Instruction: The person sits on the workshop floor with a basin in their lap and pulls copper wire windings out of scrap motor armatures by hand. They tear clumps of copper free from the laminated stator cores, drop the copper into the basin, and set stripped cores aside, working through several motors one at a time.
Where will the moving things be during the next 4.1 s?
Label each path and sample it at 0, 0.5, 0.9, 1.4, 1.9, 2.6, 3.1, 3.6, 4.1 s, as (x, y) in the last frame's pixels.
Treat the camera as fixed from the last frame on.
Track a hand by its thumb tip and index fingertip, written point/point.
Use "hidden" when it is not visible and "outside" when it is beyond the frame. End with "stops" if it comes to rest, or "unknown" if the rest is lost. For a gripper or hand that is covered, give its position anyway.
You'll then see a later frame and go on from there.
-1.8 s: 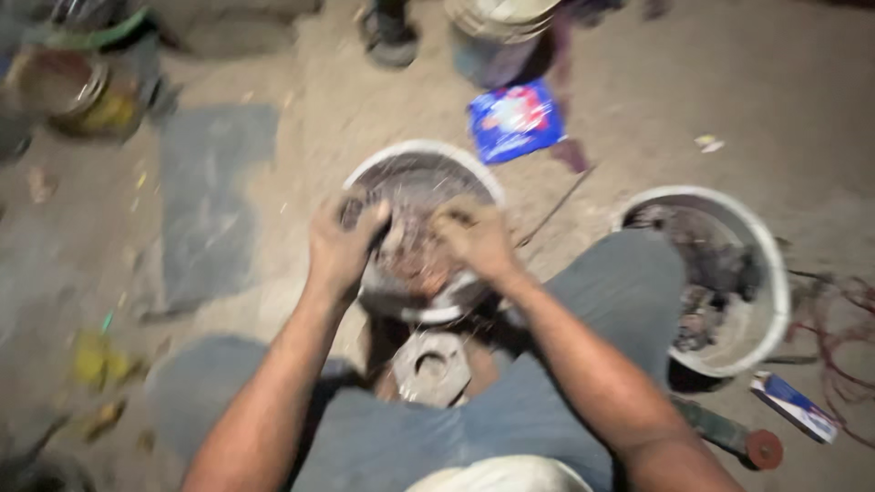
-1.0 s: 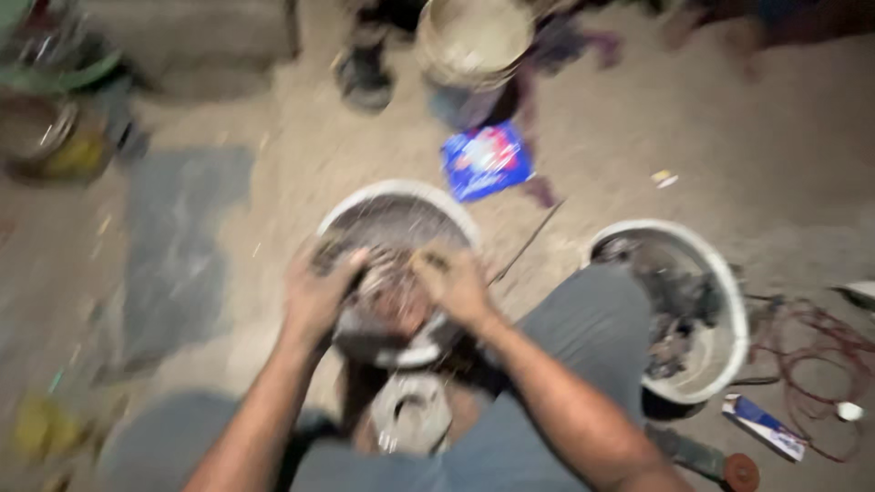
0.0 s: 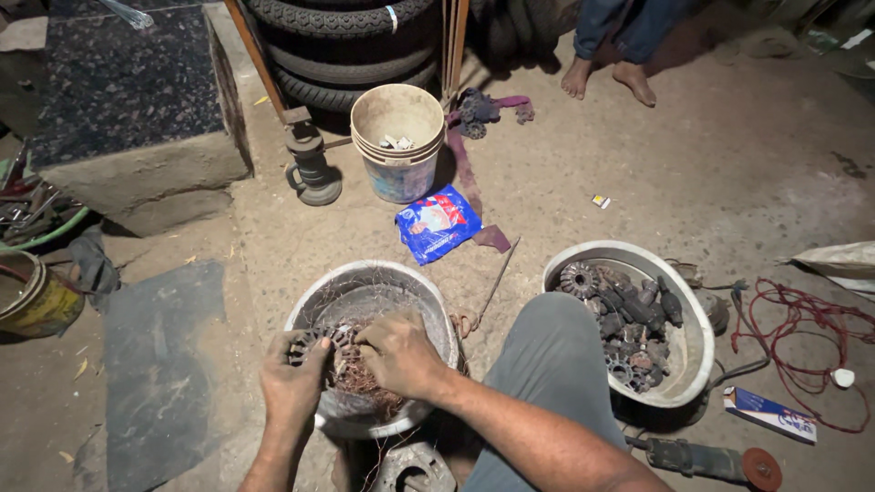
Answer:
tangled clump of copper wire: (364, 374) (360, 374) (362, 376) (369, 372) (367, 370) (349, 365) (370, 372) stops
right hand: (367, 352)/(363, 342) (362, 354)/(358, 345) (364, 355)/(362, 346) (374, 333)/(372, 332) (369, 328)/(368, 327) (357, 341)/(354, 321) (367, 342)/(360, 331) (375, 346)/(370, 336) (373, 346)/(369, 343)

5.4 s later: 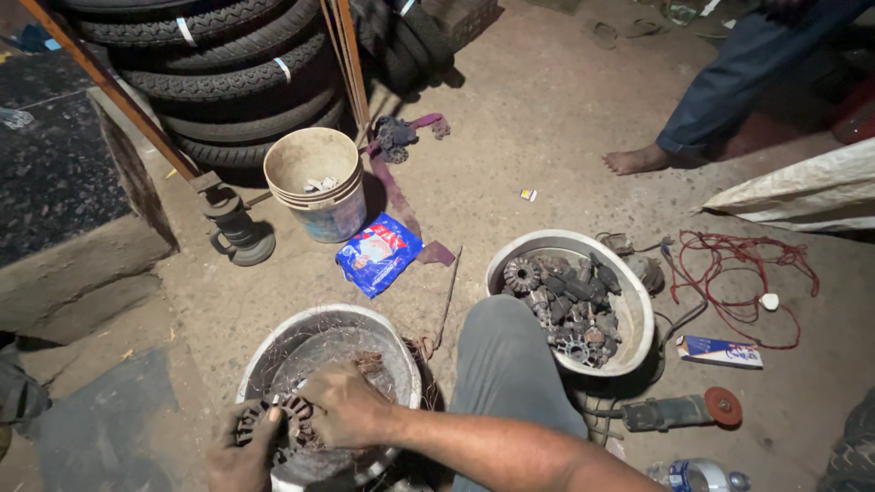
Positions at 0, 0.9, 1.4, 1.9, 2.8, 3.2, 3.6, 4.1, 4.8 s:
round slotted metal stator core: (275, 424) (257, 416) (274, 423) (276, 419) (276, 401) (278, 408) (283, 402) (286, 406) (288, 389)
tangled clump of copper wire: (325, 435) (328, 418) (336, 423) (326, 426) (329, 403) (331, 414) (331, 415) stops
left hand: (275, 413)/(265, 406) (263, 406)/(248, 396) (279, 413)/(265, 405) (286, 416)/(273, 407) (282, 394)/(271, 387) (285, 400)/(274, 393) (290, 397)/(278, 391) (289, 397)/(279, 392) (305, 378)/(288, 372)
right hand: (321, 409)/(315, 410) (324, 377)/(319, 381) (336, 381)/(333, 387) (323, 401)/(316, 394) (331, 369)/(323, 369) (328, 378)/(322, 376) (327, 380)/(322, 377) (327, 385)/(321, 379) (326, 379)/(323, 367)

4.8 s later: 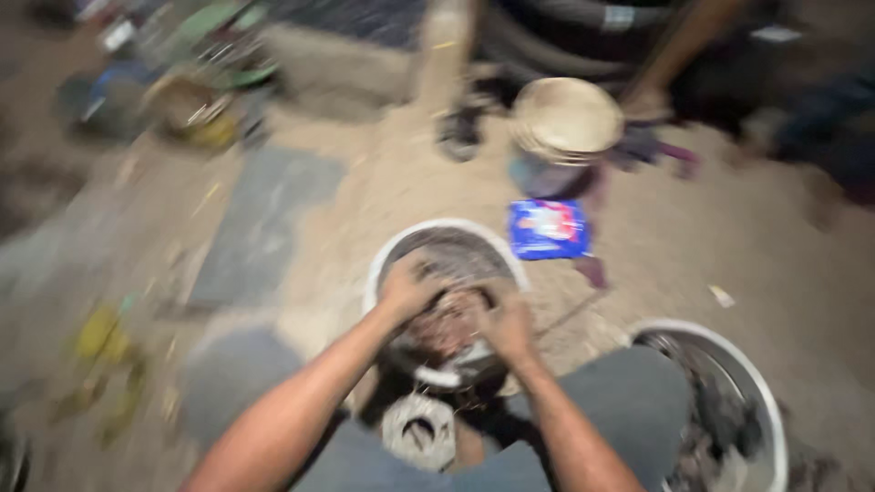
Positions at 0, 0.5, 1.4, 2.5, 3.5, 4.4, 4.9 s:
round slotted metal stator core: (432, 277) (423, 264) (375, 266) (398, 241) (422, 232) (405, 246) (389, 239)
tangled clump of copper wire: (446, 325) (401, 328) (396, 321) (416, 288) (411, 301) (421, 293) (425, 299)
left hand: (449, 281)/(441, 266) (428, 259)/(422, 233) (378, 251)/(373, 233) (411, 243)/(404, 230) (427, 231)/(423, 221) (412, 242)/(405, 234) (399, 231)/(395, 223)
right hand: (469, 297)/(473, 286) (440, 288)/(443, 272) (426, 265)/(423, 260) (455, 257)/(456, 255) (463, 249)/(460, 247) (451, 268)/(448, 263) (455, 264)/(453, 263)

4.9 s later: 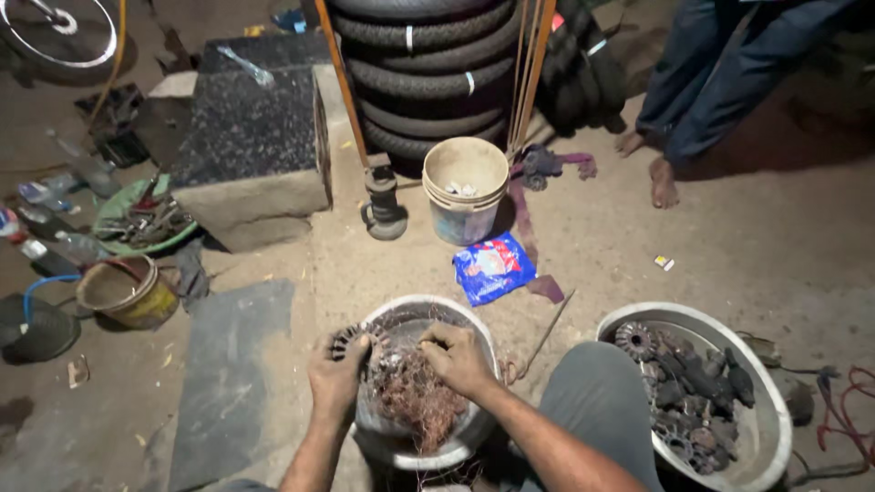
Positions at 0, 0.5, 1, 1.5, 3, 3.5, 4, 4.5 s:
round slotted metal stator core: (358, 348) (365, 349) (377, 335) (370, 348) (365, 369) (373, 366) (374, 359) (368, 360)
tangled clump of copper wire: (414, 394) (414, 399) (386, 410) (402, 383) (418, 398) (429, 398) (422, 392) (408, 391)
left hand: (365, 337)/(358, 330) (381, 331)/(369, 321) (383, 330)/(371, 312) (375, 339)/(363, 335) (372, 356)/(367, 349) stops
right hand: (431, 347)/(428, 346) (447, 342)/(442, 330) (399, 347)/(397, 334) (419, 334)/(415, 331) (436, 353)/(423, 331) (435, 359)/(426, 354) (432, 353)/(421, 348) (422, 356)/(413, 349)

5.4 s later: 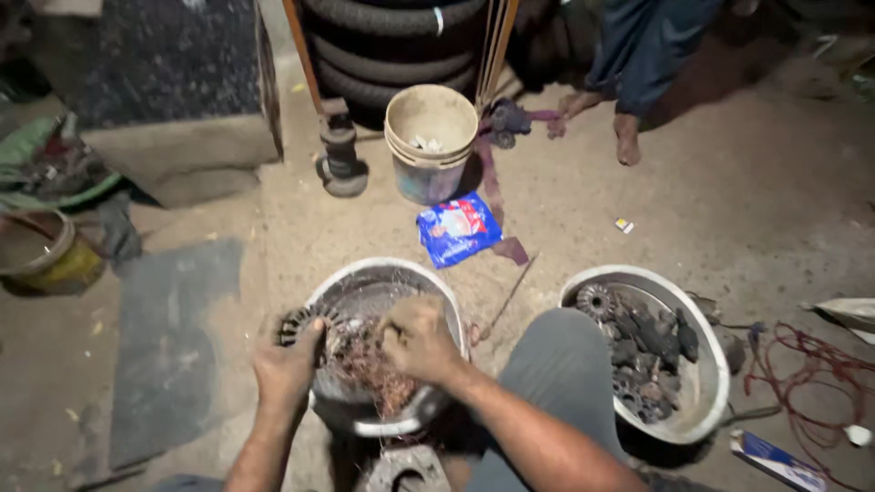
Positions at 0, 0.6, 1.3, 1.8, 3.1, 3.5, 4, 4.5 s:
round slotted metal stator core: (312, 335) (330, 346) (330, 350) (327, 345) (335, 338) (338, 341) (310, 346) (326, 363)
tangled clump of copper wire: (376, 369) (375, 366) (383, 375) (381, 369) (396, 379) (397, 382) (393, 379) (370, 391)
left hand: (319, 321)/(311, 314) (334, 336)/(323, 326) (331, 338)/(327, 325) (334, 335)/(323, 324) (337, 328)/(331, 314) (339, 328)/(329, 317) (318, 333)/(310, 321) (335, 353)/(333, 344)
right hand: (392, 329)/(389, 330) (383, 350)/(376, 343) (387, 335)/(385, 333) (390, 342)/(384, 330) (399, 345)/(383, 330) (392, 347)/(388, 349) (411, 322)/(404, 327) (382, 361)/(368, 329)

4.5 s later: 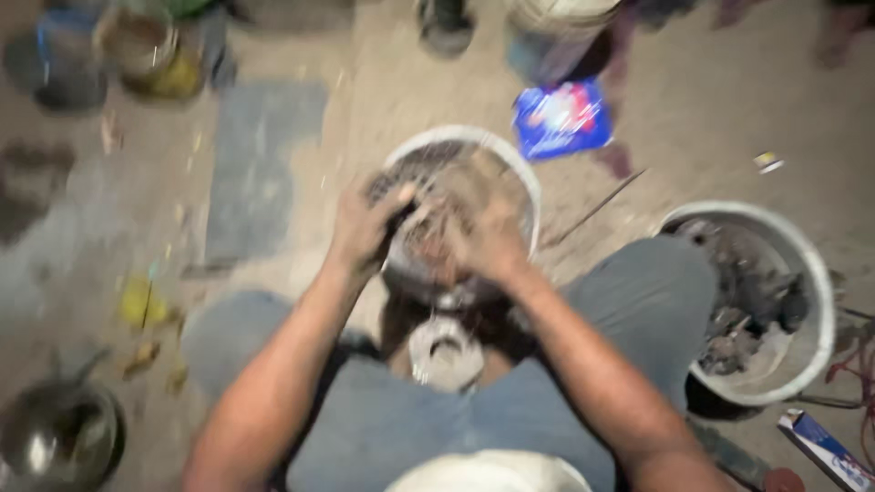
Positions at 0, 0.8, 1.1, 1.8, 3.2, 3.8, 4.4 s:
round slotted metal stator core: (396, 200) (413, 191) (425, 197) (423, 195) (412, 189) (408, 188) (420, 202)
tangled clump of copper wire: (435, 239) (440, 237) (446, 238) (455, 237) (447, 235) stops
left hand: (407, 192)/(407, 183) (416, 178)/(408, 163) (425, 185)/(420, 171) (424, 183)/(419, 165) (416, 182)/(404, 165) (412, 182)/(401, 164) (424, 190)/(416, 175)
right hand: (453, 214)/(447, 175) (472, 199)/(474, 199) (474, 188)/(473, 187) (481, 192)/(483, 191) (473, 190)/(474, 196) (472, 194)/(476, 196) (462, 193)/(458, 188)

